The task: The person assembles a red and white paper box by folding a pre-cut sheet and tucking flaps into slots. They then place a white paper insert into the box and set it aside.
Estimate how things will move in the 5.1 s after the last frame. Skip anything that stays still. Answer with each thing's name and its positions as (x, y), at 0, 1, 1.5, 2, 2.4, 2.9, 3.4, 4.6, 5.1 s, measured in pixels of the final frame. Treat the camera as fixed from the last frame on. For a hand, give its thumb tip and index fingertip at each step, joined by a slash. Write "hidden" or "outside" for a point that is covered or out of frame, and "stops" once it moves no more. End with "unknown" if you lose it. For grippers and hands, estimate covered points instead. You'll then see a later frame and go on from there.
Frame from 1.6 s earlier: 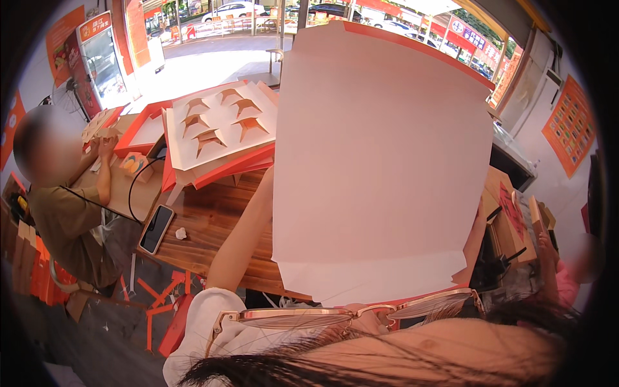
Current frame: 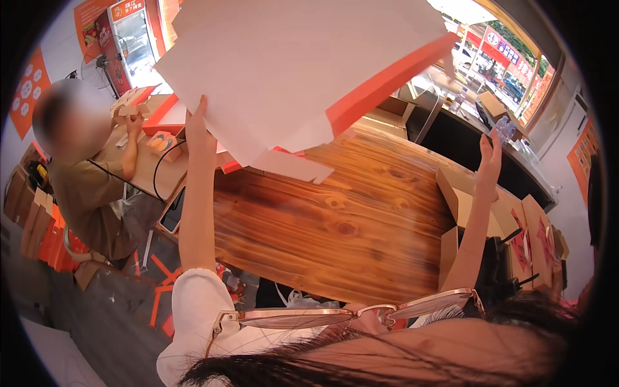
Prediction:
large white and red pre-cut paper sheet: (295, 68) (254, 113) stops
red paper gift box with window: (169, 327) (169, 327) (169, 327) (169, 327) (169, 327) (169, 327) (169, 327) (192, 309) (191, 306)
left hand: (206, 97)/(203, 91) (237, 143)/(238, 144) (248, 173)/(257, 176) (259, 195)/(260, 189) (276, 228)/(274, 218) (276, 226)/(274, 221) (265, 227)/(264, 220) (214, 318)/(200, 311) (213, 301)/(189, 296)
right hand: (486, 140)/(494, 129) (405, 196)/(404, 186) (381, 200)/(376, 196) (375, 208)/(371, 206) (366, 212)/(366, 210) (357, 218)/(359, 217) (352, 222)/(353, 221) (356, 222)/(355, 221) (307, 280)/(306, 276)

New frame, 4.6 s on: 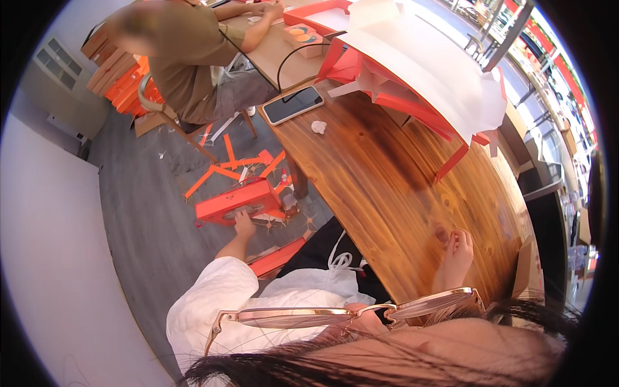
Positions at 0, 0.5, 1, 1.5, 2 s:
red paper gift box with window: (239, 204) (242, 199) (245, 189) (245, 187) (264, 192)
left hand: (253, 224)/(245, 210) (264, 208)/(243, 190) (264, 197)/(244, 178) (268, 198)/(250, 181) (257, 193)/(240, 181)
right hand: (453, 236)/(452, 234) (378, 256)/(382, 252) (375, 251)/(379, 248) unknown

